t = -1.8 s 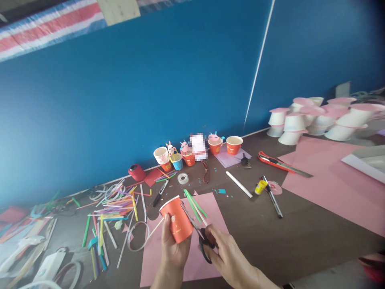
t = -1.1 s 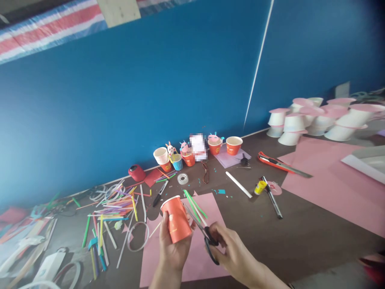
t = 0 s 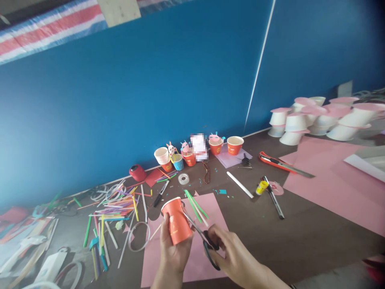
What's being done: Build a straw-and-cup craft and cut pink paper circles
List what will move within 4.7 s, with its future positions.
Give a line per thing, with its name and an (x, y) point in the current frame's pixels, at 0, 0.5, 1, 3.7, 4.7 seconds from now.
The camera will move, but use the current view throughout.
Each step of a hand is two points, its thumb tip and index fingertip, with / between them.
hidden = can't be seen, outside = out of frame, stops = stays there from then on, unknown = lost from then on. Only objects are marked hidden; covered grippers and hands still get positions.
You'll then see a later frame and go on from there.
orange paper cup: (177, 222) (176, 223) (176, 226) (176, 208) (176, 209)
black-handled scissors: (203, 237) (206, 234) (213, 239) (250, 215) (250, 215)
wooden stick: (156, 232) (156, 227) (154, 225) (182, 251) (191, 230)
left hand: (169, 214)/(176, 206) (168, 214)/(176, 207) (168, 217)/(176, 211) (183, 216)/(170, 199) (182, 217)/(172, 202)
right hand: (212, 247)/(215, 246) (219, 247)/(220, 246) (226, 252)/(226, 250) (233, 222)/(229, 215) (196, 239)/(185, 219)

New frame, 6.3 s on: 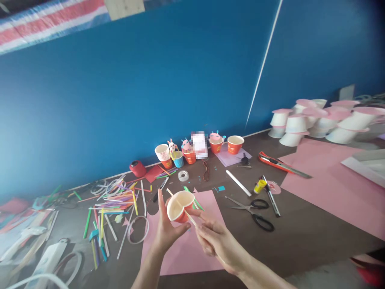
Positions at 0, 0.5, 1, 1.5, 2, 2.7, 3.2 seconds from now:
orange paper cup: hidden (183, 215) (177, 213) (180, 213) (182, 215) (186, 217) (168, 200)
wooden stick: (191, 218) (191, 219) (186, 219) (188, 221) (189, 222) (194, 229) (238, 214)
right hand: (196, 222)/(187, 211) (204, 230)/(194, 211) (202, 226)/(198, 217) (197, 233)/(201, 236) (197, 231)/(200, 233) (198, 229)/(198, 242) (248, 228)/(251, 238)

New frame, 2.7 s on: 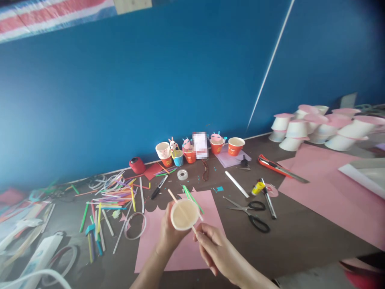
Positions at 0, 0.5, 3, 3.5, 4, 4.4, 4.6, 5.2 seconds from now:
orange paper cup: (184, 215) (167, 198) (168, 196) (168, 196) (166, 192) (165, 189) stops
wooden stick: (192, 227) (234, 214) (281, 195) stops
bunch of green and white straws: (192, 200) (192, 200) (192, 200) (192, 200) (192, 200) (192, 199) (195, 199) (209, 184)
left hand: (191, 221)/(180, 205) (176, 204)/(170, 195) (167, 206)/(147, 187) (172, 207)/(151, 186) unknown
right hand: (196, 228)/(196, 240) (246, 229)/(247, 238) unknown

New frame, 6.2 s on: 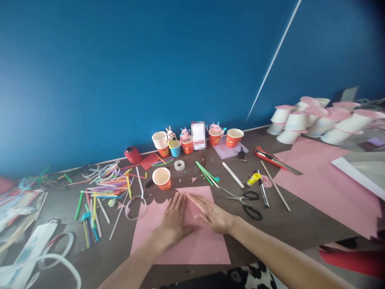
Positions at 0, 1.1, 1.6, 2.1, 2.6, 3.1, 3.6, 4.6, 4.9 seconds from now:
pink paper sheet with scalloped edge: (180, 227) (191, 239) stops
small white tape roll: (179, 165) (180, 168) (189, 200) (190, 201) (192, 200) (194, 198) (194, 199) (195, 209) (196, 209)
left hand: (196, 228)/(187, 198) (200, 236)/(195, 212) (197, 236)/(196, 216) (198, 236)/(196, 216) (198, 235)/(196, 216) (199, 227)/(196, 201) (203, 230)/(199, 202) (205, 240)/(202, 214) (199, 229)/(201, 214)
right hand: (196, 218)/(189, 196) (184, 175)/(182, 172) (195, 206)/(188, 202) (196, 208)/(189, 204) (197, 208)/(190, 204) (199, 208)/(191, 201) (213, 227)/(205, 223) (215, 245)/(212, 245) (215, 241)/(213, 243)

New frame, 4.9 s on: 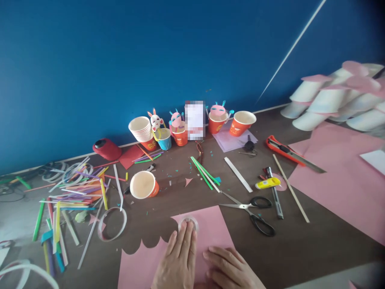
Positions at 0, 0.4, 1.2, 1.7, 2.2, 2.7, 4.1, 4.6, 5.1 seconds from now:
black and clear pen: (275, 195) (275, 195) (275, 195) (275, 195) (277, 192) (313, 232) outside (251, 236) (186, 200)
pen cap: (280, 213) (280, 213) (280, 213) (280, 213) (300, 236) (342, 287) outside (143, 223) (138, 204)
left hand: (194, 255)/(195, 232) (190, 253)/(195, 231) (191, 253)/(197, 230) (198, 259)/(195, 230) (205, 259)/(198, 227) (203, 251)/(199, 238) outside (136, 233)/(138, 223) outside/(206, 240)
right hand: (214, 278)/(211, 277) (212, 275)/(212, 276) (215, 275)/(212, 275) (219, 278)/(213, 278) (282, 209)/(284, 196) (351, 283)/(332, 249) outside (237, 234)/(234, 244) (178, 209)/(179, 213)

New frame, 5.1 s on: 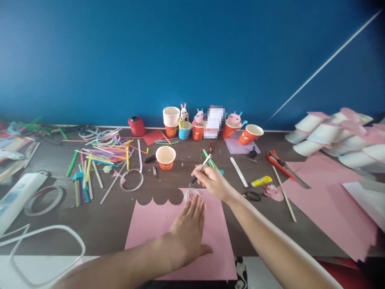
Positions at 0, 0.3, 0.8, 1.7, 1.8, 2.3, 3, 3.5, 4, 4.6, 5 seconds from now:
black and clear pen: (200, 170) (184, 173) (181, 175) (194, 170) (196, 171) (208, 175) (223, 195) (222, 209) (217, 222) (210, 232) (203, 232)
left hand: (214, 249)/(206, 206) (213, 250)/(204, 205) (214, 251)/(204, 204) (214, 256)/(205, 203) (214, 256)/(205, 203) (215, 256)/(206, 202) (207, 225)/(208, 192) (186, 211)/(203, 186) stops
right hand: (196, 171)/(193, 177) (181, 176)/(182, 181) (178, 179)/(180, 184) (190, 171)/(190, 177) (192, 171)/(191, 177) (205, 175)/(202, 180) (214, 192)/(211, 194) (216, 204)/(211, 201) (211, 217)/(205, 212) (204, 226)/(196, 218) (199, 226)/(191, 216)

